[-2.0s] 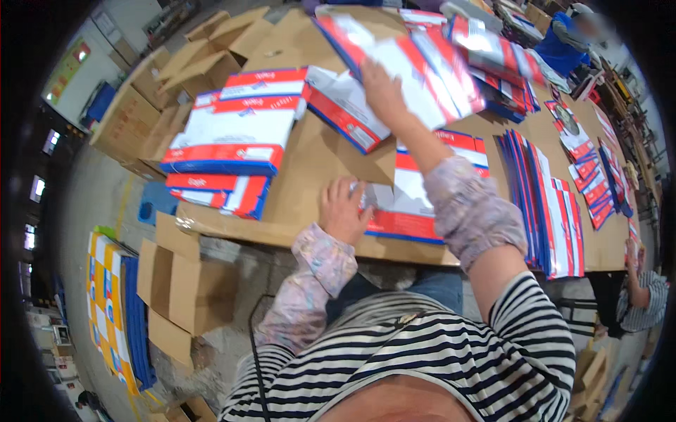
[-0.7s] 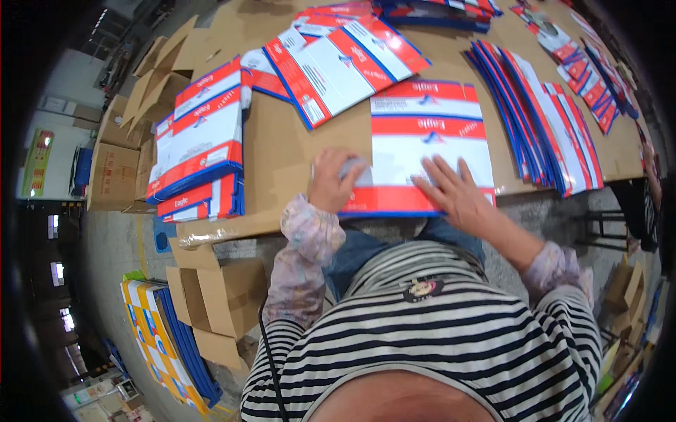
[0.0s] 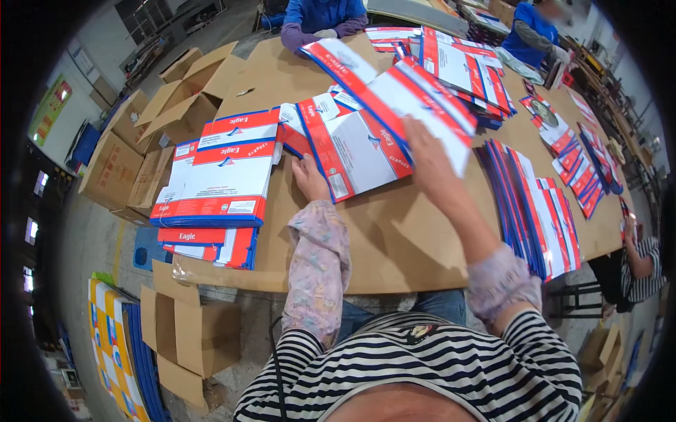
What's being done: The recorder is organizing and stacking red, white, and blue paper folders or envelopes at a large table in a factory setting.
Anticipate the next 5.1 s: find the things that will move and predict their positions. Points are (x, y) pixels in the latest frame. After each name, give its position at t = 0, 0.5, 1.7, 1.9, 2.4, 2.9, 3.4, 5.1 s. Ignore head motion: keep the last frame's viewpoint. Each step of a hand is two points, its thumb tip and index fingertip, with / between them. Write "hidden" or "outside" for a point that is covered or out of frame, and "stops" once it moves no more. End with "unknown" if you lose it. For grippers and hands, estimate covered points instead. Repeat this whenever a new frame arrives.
red, white and blue flat carton: (407, 105) (379, 144) (361, 134) (358, 133) (361, 130) hidden hidden hidden
bundle of red, white and blue flat cartons: (343, 137) (345, 132) (349, 127) (349, 125) (355, 120) (423, 95) (400, 133) (433, 143)
left hand: (304, 154)/(298, 152) (313, 157)/(300, 157) (320, 157)/(311, 153) (317, 160)/(310, 154) (312, 159)/(297, 159) (342, 159)/(342, 150) (350, 145)/(329, 124) (376, 190)/(371, 181)
right hand: (420, 154)/(406, 119) (429, 139)/(446, 132) (409, 103)/(403, 106) (402, 102)/(397, 107) (404, 108)/(406, 100) (487, 134)/(490, 125) (531, 185)/(518, 168) (504, 169)/(545, 149)

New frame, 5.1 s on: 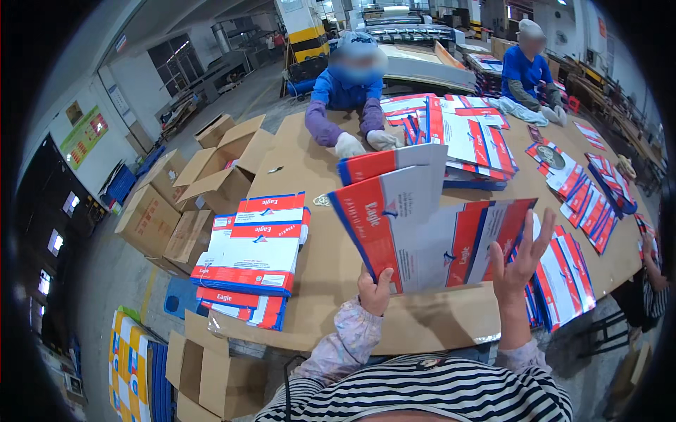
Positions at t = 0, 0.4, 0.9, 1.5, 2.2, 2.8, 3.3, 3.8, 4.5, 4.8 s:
bundle of red, white and blue flat cartons: (428, 227) (441, 241) (435, 242) (435, 250) (453, 280) (439, 252) (427, 243) (429, 213) (439, 218) (435, 219)
left hand: (388, 267)/(383, 258) (401, 286)/(396, 274) (387, 295)/(387, 286) (378, 300)/(382, 296) (369, 203)/(360, 196) (414, 298)/(394, 259) (396, 271)/(358, 227) (400, 229)/(369, 189) (413, 243)/(392, 212) (405, 252)/(382, 222)
right hand: (496, 239)/(533, 211) (437, 247)/(458, 224) (432, 247)/(451, 226) (427, 252)/(450, 229) (438, 276)/(459, 245) (425, 262)/(449, 229) (426, 258)/(447, 222) (429, 227)/(451, 176) (436, 197)/(447, 152) (445, 177)/(443, 170)

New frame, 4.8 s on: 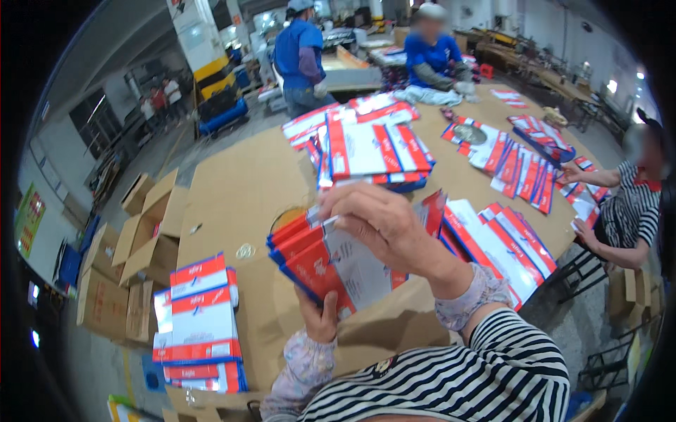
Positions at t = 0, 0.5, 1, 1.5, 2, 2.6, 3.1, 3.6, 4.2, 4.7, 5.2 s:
bundle of red, white and blue flat cartons: (349, 258) (362, 249) (355, 236) (369, 234) (283, 179) (362, 99) (374, 156) (365, 156) (367, 155) stops
left hand: (333, 291)/(301, 268) (333, 285)/(314, 264) (330, 248)/(311, 232) (348, 279)/(336, 266) (226, 228)/(228, 224) (310, 89)/(319, 95) (343, 141)/(326, 143) (334, 141)/(311, 136) stops
right hand: (339, 224)/(335, 217) (357, 218)/(345, 208) (343, 232)/(364, 162) (358, 240)/(366, 193) (357, 264)/(362, 235) (342, 277)/(337, 267) (345, 280)/(341, 270) (336, 281)/(331, 272) stops

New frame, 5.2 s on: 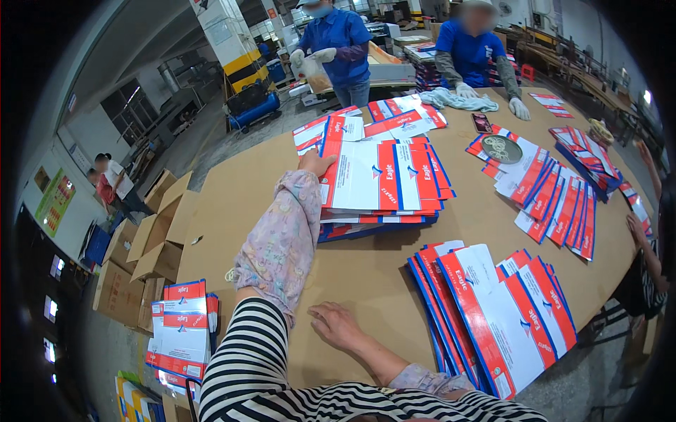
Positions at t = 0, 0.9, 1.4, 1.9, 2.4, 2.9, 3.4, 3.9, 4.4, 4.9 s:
round metal dish for rubber bands: (278, 261) (278, 261) (278, 261) (273, 256) (268, 236) (257, 231) stops
loose yellow rubber bands: (277, 295) (277, 295) (277, 295) (277, 295) (277, 295) (277, 295) (275, 295) (259, 283) (264, 283) (260, 289)
left hand: (336, 157)/(313, 152) (335, 188)/(323, 177) (337, 179)/(335, 177) (339, 184)/(335, 181) (337, 185)/(334, 181) (339, 183)/(337, 179) (337, 182)/(334, 177) (342, 181)/(339, 177) (336, 186)/(333, 182) (337, 185)/(334, 181)
right hand: (316, 322)/(313, 311) (324, 323)/(327, 315) (322, 313)/(325, 289) (295, 280)/(289, 254) (286, 255)/(283, 233) (288, 244)/(295, 217) (261, 278)/(257, 250) (271, 322)/(259, 293) (255, 309)/(253, 291) (275, 296)/(270, 282)

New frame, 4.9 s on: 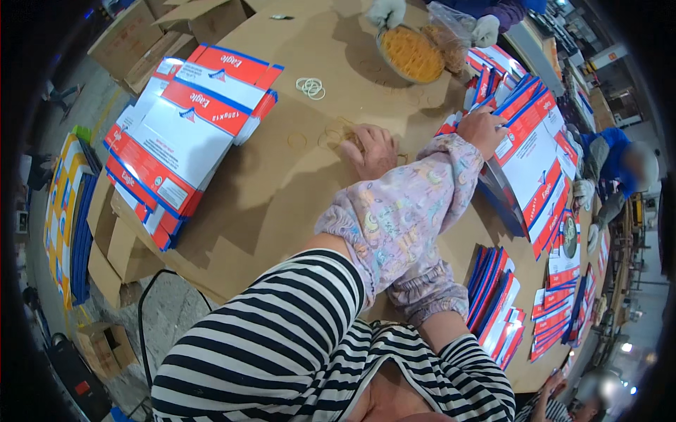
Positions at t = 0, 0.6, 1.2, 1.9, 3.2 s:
bundle of red, white and blue flat cartons: (533, 160) (540, 162) (535, 159) (540, 173) (537, 173)
loose yellow rubber bands: (346, 137) (361, 125) (369, 138) hidden hidden
left hand: (506, 132)/(502, 123) (509, 133)/(507, 124) (508, 132)/(504, 123) (501, 127)/(499, 118) (383, 155)/(385, 122)
right hand: (343, 150)/(351, 132) (343, 133)/(343, 127) (351, 142)/(355, 134) (386, 153)/(380, 154) (335, 137)/(338, 129)

